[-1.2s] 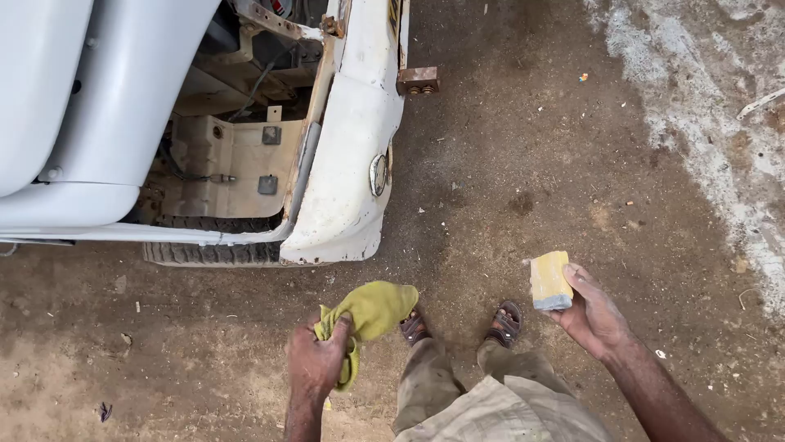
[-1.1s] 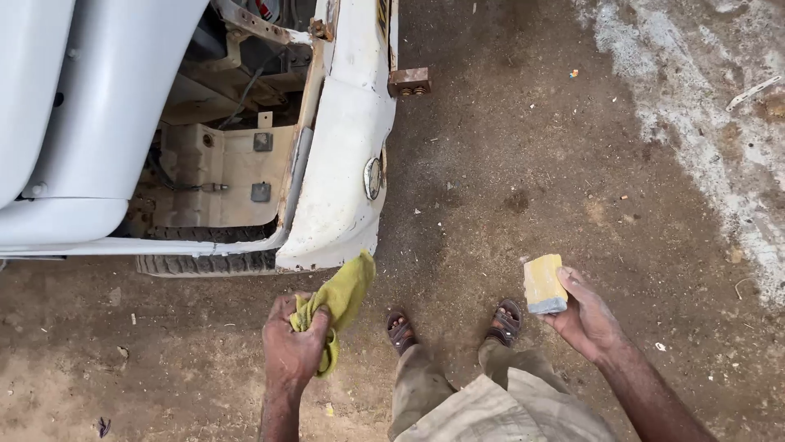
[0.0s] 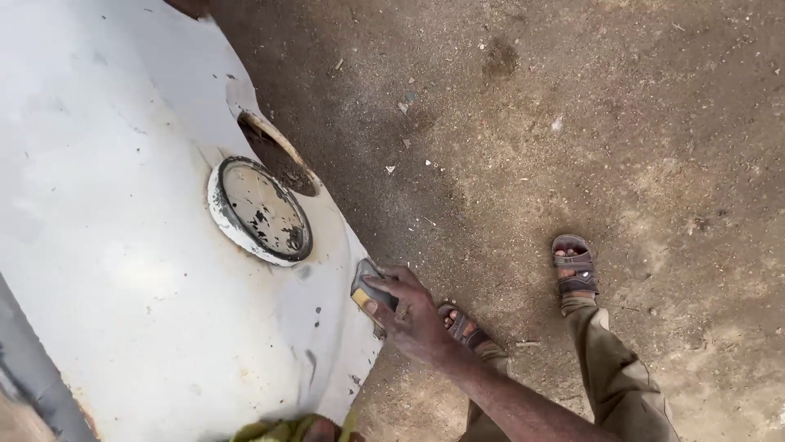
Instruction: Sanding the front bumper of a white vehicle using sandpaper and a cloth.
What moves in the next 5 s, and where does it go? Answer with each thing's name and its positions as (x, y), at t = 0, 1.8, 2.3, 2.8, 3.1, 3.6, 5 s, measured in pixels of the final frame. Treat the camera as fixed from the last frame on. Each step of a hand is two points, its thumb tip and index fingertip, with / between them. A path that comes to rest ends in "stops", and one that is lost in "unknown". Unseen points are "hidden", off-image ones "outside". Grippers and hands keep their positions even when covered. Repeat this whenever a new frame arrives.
yellow-green cloth: hidden hidden outside outside outside outside (358, 438)
grey sanding block with yellow sandpaper: (370, 287) (391, 288) (412, 329) (407, 311) (409, 313) (432, 346) (407, 285)
right hand: (368, 303)/(366, 280) (387, 295)/(384, 272) (418, 348)/(396, 308) (405, 324)/(393, 294) (409, 324)/(395, 297) (426, 352)/(414, 330) (390, 270)/(381, 256)

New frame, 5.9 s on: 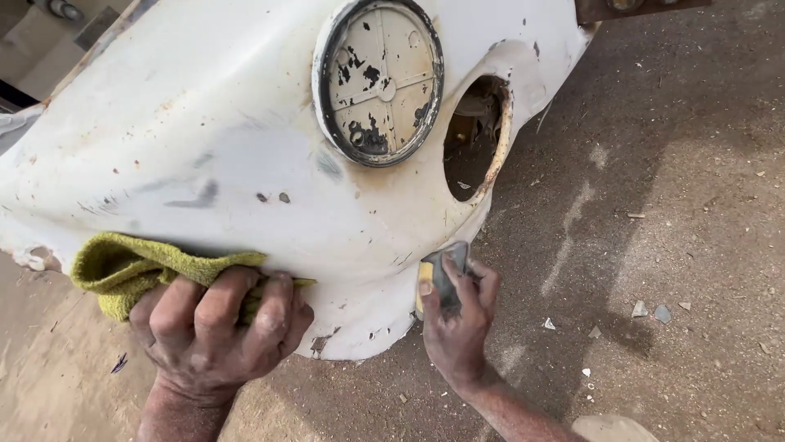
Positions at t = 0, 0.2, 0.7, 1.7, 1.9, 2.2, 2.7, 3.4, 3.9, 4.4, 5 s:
yellow-green cloth: (150, 270) (125, 291) (135, 262) (127, 255) (128, 256) (125, 256) (118, 255) (130, 259) (136, 263) (133, 256) (137, 261)
grey sanding block with yellow sandpaper: (442, 277) (432, 278) (361, 340) (354, 341) (346, 343) (345, 339) (337, 326) (361, 343) (351, 352) (353, 345) (362, 349)
left hand: (292, 300)/(282, 281) (281, 308)/(258, 298) (250, 304)/(239, 302) (238, 316)/(224, 308) (234, 317)/(220, 312) (235, 322)/(220, 315) (231, 324)/(214, 318) (227, 321)/(215, 315) (237, 319)/(224, 312) (243, 316)/(233, 306) (238, 318)/(231, 308)
right hand: (411, 298)/(429, 270) (403, 297)/(420, 267) (363, 332)/(383, 302) (345, 368)/(342, 345) (339, 365)/(327, 348) (338, 375)/(320, 357) (325, 365)/(310, 345) (339, 370)/(332, 345) (330, 366)/(336, 335) (329, 382)/(333, 352) (340, 374)/(338, 347)

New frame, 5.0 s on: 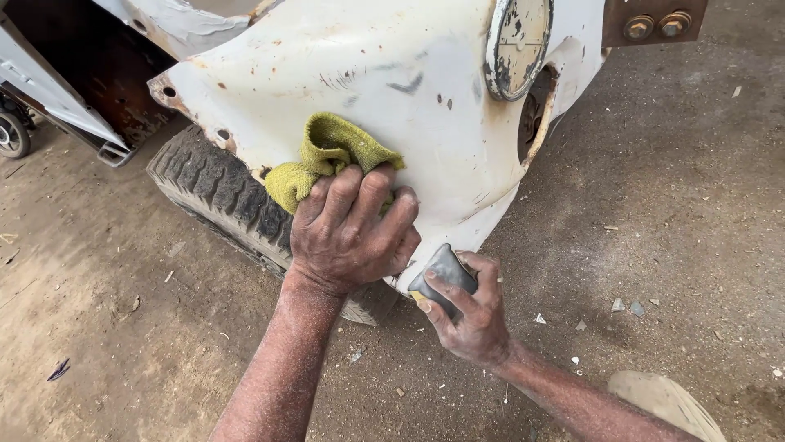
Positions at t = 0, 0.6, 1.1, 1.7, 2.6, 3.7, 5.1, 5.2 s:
yellow-green cloth: (326, 153) (324, 151) (328, 152) (315, 152) (311, 147) (309, 162) (310, 178) (310, 179)
grey sanding block with yellow sandpaper: (442, 279) (434, 275) (452, 295) (432, 319) (439, 298) (462, 274) (505, 232) (490, 246)
left hand: (394, 210)/(394, 199) (396, 212)/(396, 198) (398, 213)/(395, 199) (384, 209)/(385, 199) (383, 213)/(382, 204) (385, 213)/(380, 216) stops
right hand: (418, 303)/(423, 274) (420, 305)/(426, 276) (425, 307)/(436, 283) (446, 304)/(453, 294) (437, 298)/(448, 278) (457, 274)/(467, 252) (487, 232)/(495, 217) (470, 250)/(479, 236)

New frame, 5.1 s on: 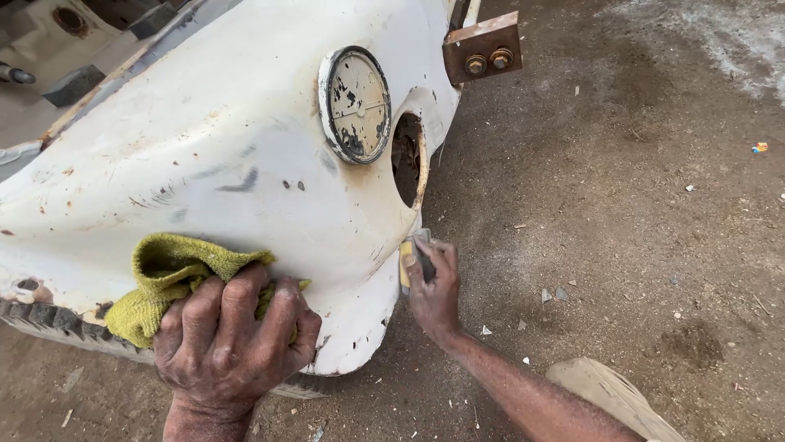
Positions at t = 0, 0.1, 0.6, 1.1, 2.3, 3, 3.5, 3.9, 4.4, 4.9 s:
grey sanding block with yellow sandpaper: (416, 260) (406, 278) (402, 300) (404, 312) (356, 333) (359, 355) (364, 359) (349, 330) (358, 325) (348, 368)
left hand: (288, 298)/(276, 295) (287, 298)/(276, 295) (287, 294)/(276, 299) (290, 297)/(280, 289) (275, 304)/(267, 297) (272, 309)/(264, 298) (280, 308)/(267, 300) (276, 311)/(265, 301) (277, 314)/(265, 302) (271, 311)/(260, 306)
right hand: (400, 266)/(405, 248) (388, 289)/(394, 271) (396, 298)/(399, 282) (405, 302)/(412, 283) (354, 369)/(349, 343) (352, 376)/(355, 346) (349, 388)/(349, 356) (326, 376)/(330, 341) (335, 362)/(346, 328) (333, 386)/(347, 351)

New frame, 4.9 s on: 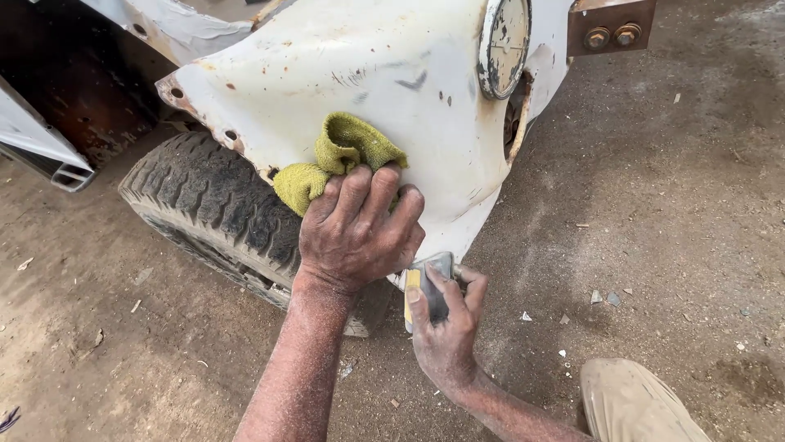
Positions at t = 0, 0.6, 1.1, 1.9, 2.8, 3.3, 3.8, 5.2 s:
yellow-green cloth: (337, 155) (331, 157) (341, 154) (326, 175) (324, 175) (329, 183) (333, 165) (373, 244)
grey sanding block with yellow sandpaper: (428, 289) (430, 269) (453, 269) (495, 226) (503, 198) (503, 202) (458, 268) (503, 424)
left hand: (398, 209)/(394, 200) (405, 211)/(400, 201) (408, 208)/(405, 203) (405, 220)/(396, 213) (395, 224)/(392, 208) (399, 226)/(395, 208) (408, 215)/(404, 200) (421, 259)/(427, 249)
right hand: (414, 299)/(429, 275) (406, 294)/(422, 265) (429, 290)/(444, 267) (493, 218)/(494, 211) (521, 191)/(513, 193) (514, 187)/(506, 189) (470, 244)/(475, 236) (503, 429)/(498, 421)

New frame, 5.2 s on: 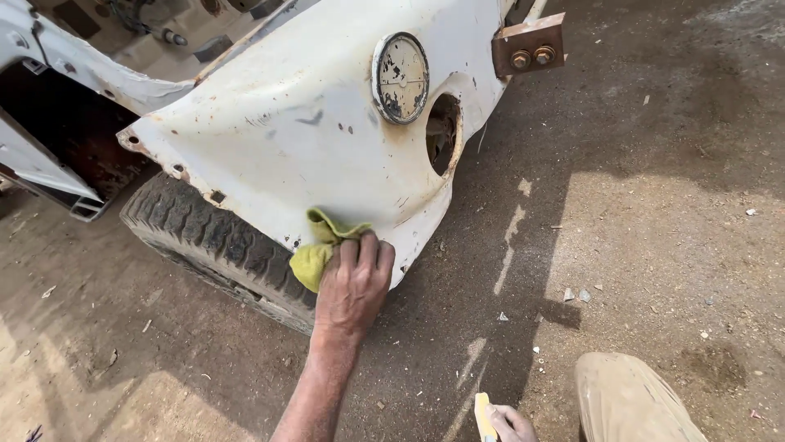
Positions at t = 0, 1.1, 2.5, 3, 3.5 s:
yellow-green cloth: (321, 246) (428, 353) (152, 148) (144, 153) (147, 156)
grey sanding block with yellow sandpaper: (485, 417) (498, 349) (405, 313) (383, 308) (387, 291)
left hand: (367, 256)/(371, 246) (409, 293)/(410, 303) (277, 169)/(241, 138) (285, 174)/(242, 138) (287, 177)/(245, 137)
right hand: (483, 422)/(480, 416) (500, 344)/(501, 331) (390, 319)/(402, 301) (370, 321)/(382, 298) (361, 316)/(373, 288)

